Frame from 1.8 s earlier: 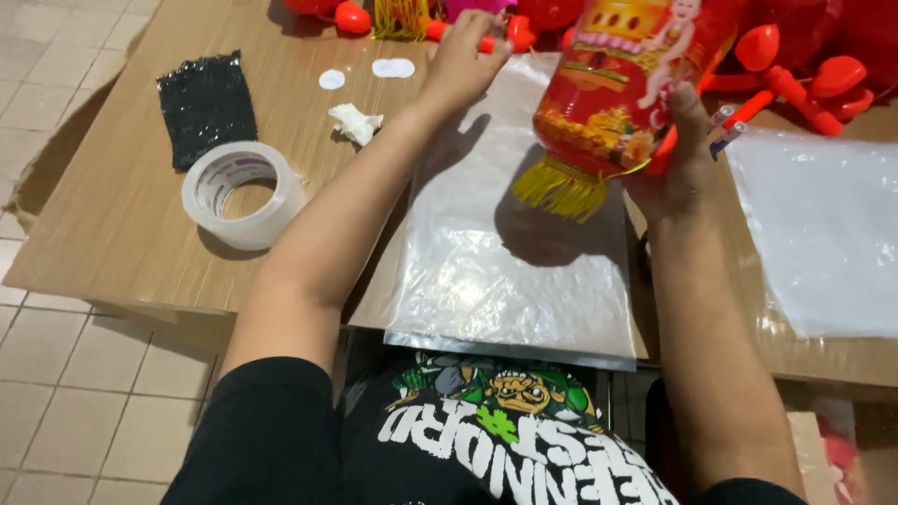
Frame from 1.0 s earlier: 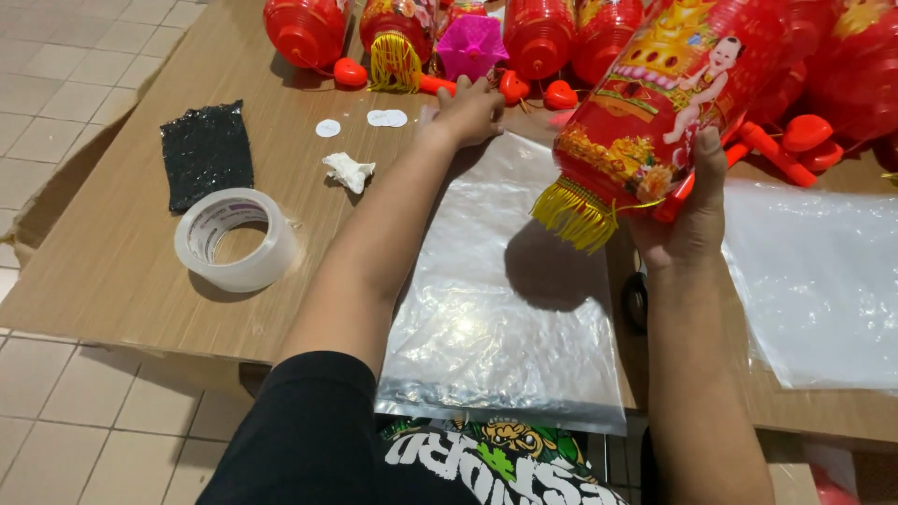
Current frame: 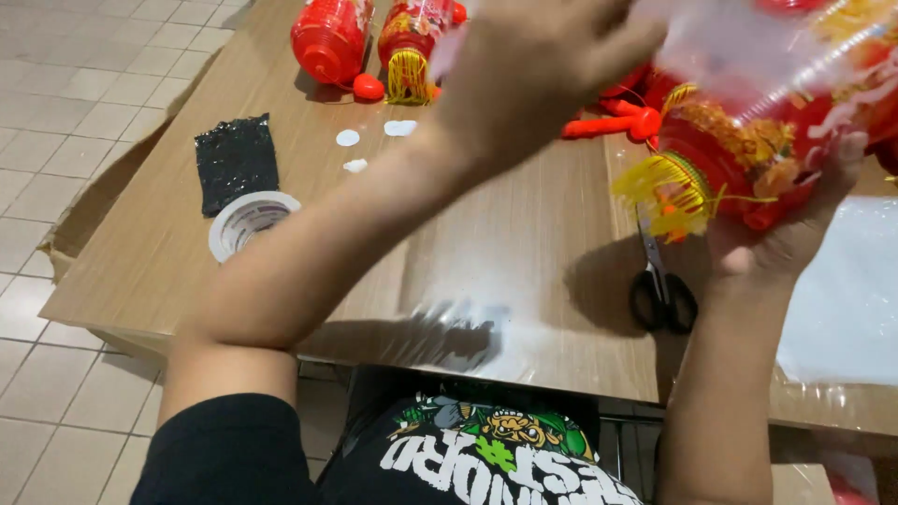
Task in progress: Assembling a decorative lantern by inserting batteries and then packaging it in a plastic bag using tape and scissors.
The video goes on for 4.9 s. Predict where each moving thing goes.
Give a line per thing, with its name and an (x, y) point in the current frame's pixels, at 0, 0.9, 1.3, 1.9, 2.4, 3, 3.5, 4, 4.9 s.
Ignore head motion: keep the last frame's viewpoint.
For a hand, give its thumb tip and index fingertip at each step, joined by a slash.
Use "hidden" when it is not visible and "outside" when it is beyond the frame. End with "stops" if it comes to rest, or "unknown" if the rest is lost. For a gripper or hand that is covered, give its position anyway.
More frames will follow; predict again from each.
red lantern with yellow tassel: (772, 105) (604, 307) (592, 301) (565, 249) (512, 153) (503, 161) (506, 167) (510, 159) (512, 161)
clear plastic bag: hidden (515, 144) (522, 126) (534, 151) (521, 168) (542, 196) (539, 196) (557, 219) (551, 216)
right hand: (842, 160)/(803, 86) (627, 353)/(631, 272) (615, 311)/(593, 242) (608, 240)/(606, 228) (584, 166)/(584, 172) (509, 114)/(521, 133) (552, 230)/(557, 229) (546, 235)/(552, 202) (534, 251)/(550, 209)

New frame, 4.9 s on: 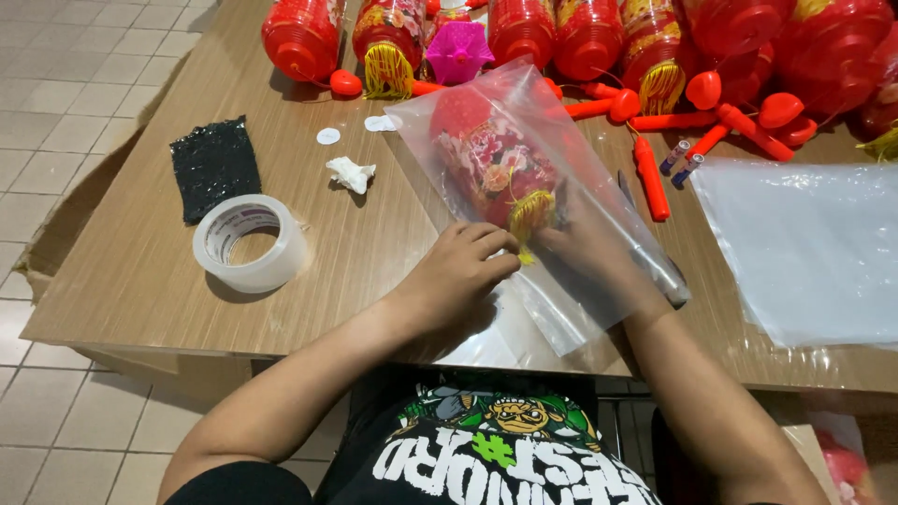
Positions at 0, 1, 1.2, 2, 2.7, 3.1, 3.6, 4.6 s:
red lantern with yellow tassel: (491, 154) (504, 173) stops
clear plastic bag: (533, 208) (483, 225) (489, 225) (504, 229) (519, 187) (515, 190) (512, 179) (497, 187)
left hand: (493, 286)/(505, 273) (387, 251)/(398, 240) (417, 228)/(424, 217) (412, 252)/(426, 242) (422, 213)/(427, 228) (438, 191)/(449, 203) (447, 158)/(464, 164) (291, 239)/(263, 226)
right hand: (519, 243)/(533, 200) (599, 274)/(588, 233) (569, 250)/(557, 230) (591, 266)/(570, 257) (627, 234)/(601, 230) (619, 218)/(608, 219) (614, 206)/(608, 210) (608, 246)/(640, 234)

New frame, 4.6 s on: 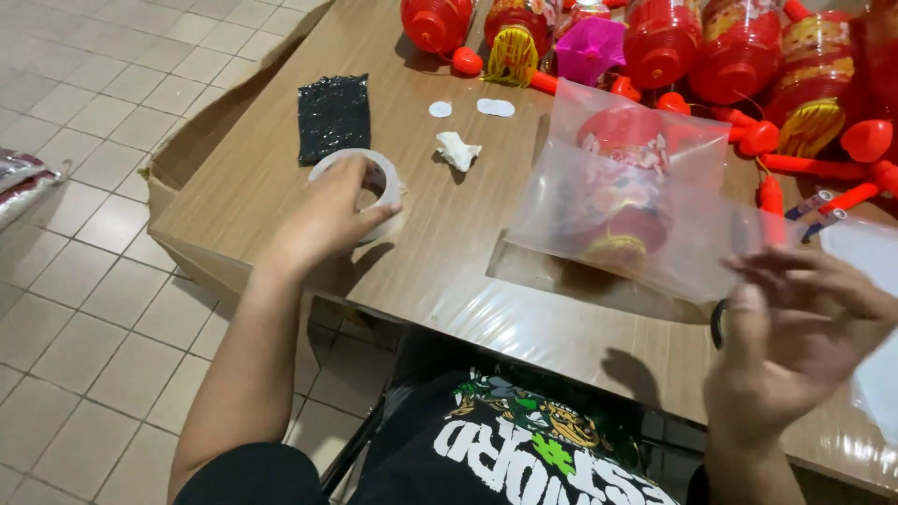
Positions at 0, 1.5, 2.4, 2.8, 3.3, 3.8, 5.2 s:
roll of clear tape: (358, 194) (462, 261) (463, 259) (464, 260) (465, 259) (466, 265) (464, 283)
left hand: (401, 200)/(376, 182) (471, 216)/(463, 220) (472, 200)/(460, 219) (475, 208)/(463, 219) (483, 184)/(463, 222) (500, 224)/(462, 229) (457, 230)/(456, 260)
right hand: (747, 283)/(796, 279) (461, 301)/(461, 281) (464, 300)/(461, 277) (465, 300)/(462, 277) (467, 304)/(464, 286) (461, 304)/(459, 288) (486, 245)/(479, 246)

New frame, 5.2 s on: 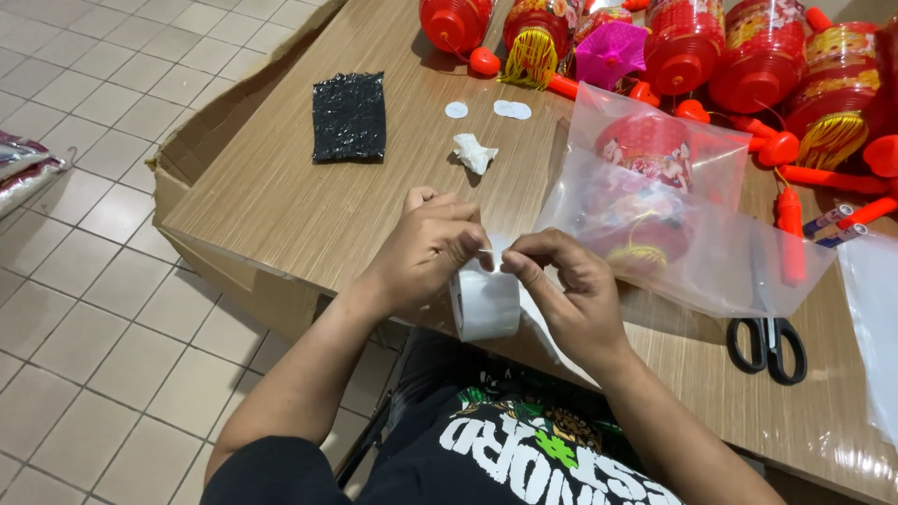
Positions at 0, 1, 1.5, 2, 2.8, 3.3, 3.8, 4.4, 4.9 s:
roll of clear tape: (485, 295) (482, 291) (492, 292) (492, 294) (489, 288) (492, 284) (488, 274) (496, 276) (497, 273)
left hand: (483, 242)/(477, 271) (493, 230)/(486, 260) (510, 259)/(500, 242) (506, 292)/(511, 201) (494, 299)/(524, 231) (490, 295)/(526, 226) (488, 254)/(515, 217) (472, 240)/(517, 220) (461, 227)/(515, 217)
right hand: (509, 257)/(501, 257) (513, 252)/(516, 246) (525, 247)/(524, 243) (526, 246)/(523, 242) (503, 246)/(532, 231) (482, 249)/(529, 212) (713, 272)/(754, 252) (747, 331)/(781, 323) (785, 339)/(815, 341)

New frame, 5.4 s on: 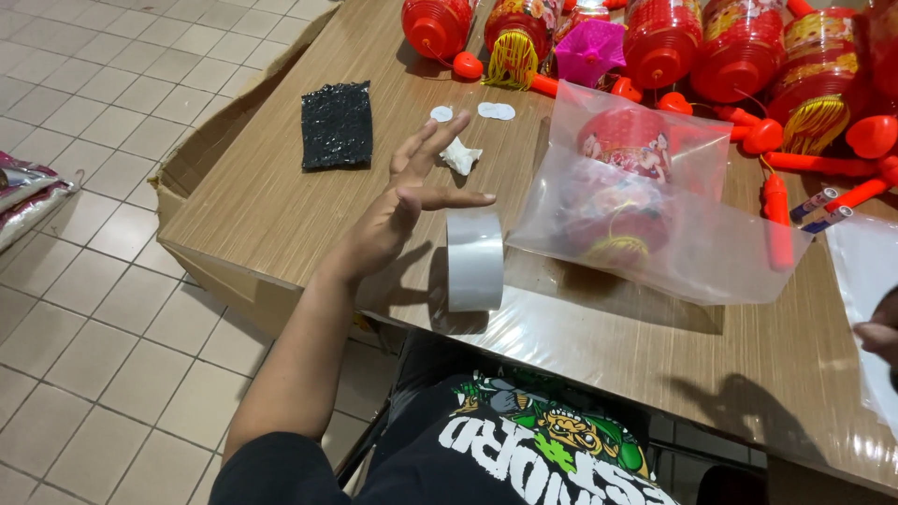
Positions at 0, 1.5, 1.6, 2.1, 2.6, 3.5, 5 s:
clear plastic bag: (634, 198) (634, 198) (634, 198) (634, 198) (634, 198) (634, 198) (658, 196)
roll of clear tape: (474, 261) (465, 272) (465, 271) (472, 268) (408, 218) (379, 220) (379, 220)
black-handled scissors: hidden (605, 224) (605, 227) (697, 158) (851, 279) (754, 306) (765, 308)
small piece of clear tape: hidden hidden (455, 212) hidden hidden (527, 170) (694, 178)
left hand: (405, 195)/(489, 203) (395, 197)/(492, 219) (392, 196)/(492, 215) (463, 324)/(451, 180) (429, 258)/(411, 137) (457, 227)/(496, 138) (643, 279)/(667, 196)

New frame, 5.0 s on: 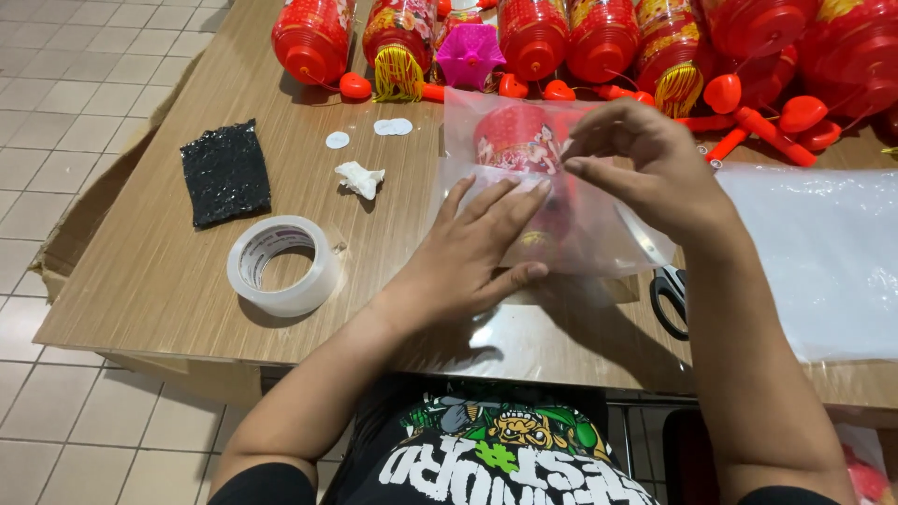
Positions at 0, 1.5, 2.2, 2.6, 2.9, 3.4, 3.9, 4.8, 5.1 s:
small piece of clear tape: (553, 174) (538, 165) (528, 159) (524, 158) (526, 156) hidden hidden hidden hidden
left hand: (543, 272)/(547, 188) (538, 247)/(536, 171) (535, 248)/(530, 177) (536, 248)/(534, 180) (525, 241)/(521, 165) (252, 95)/(237, 69) (336, 136)/(352, 121) (347, 153)/(341, 136) (356, 129)/(355, 117)
right hand: (570, 168)/(575, 139) (535, 183)/(530, 153) (533, 157)/(528, 145) (527, 144)/(532, 101) (574, 89)/(582, 73) (621, 107)/(656, 93) (423, 339)/(415, 331) (427, 343)/(422, 336) (429, 344)/(421, 330)

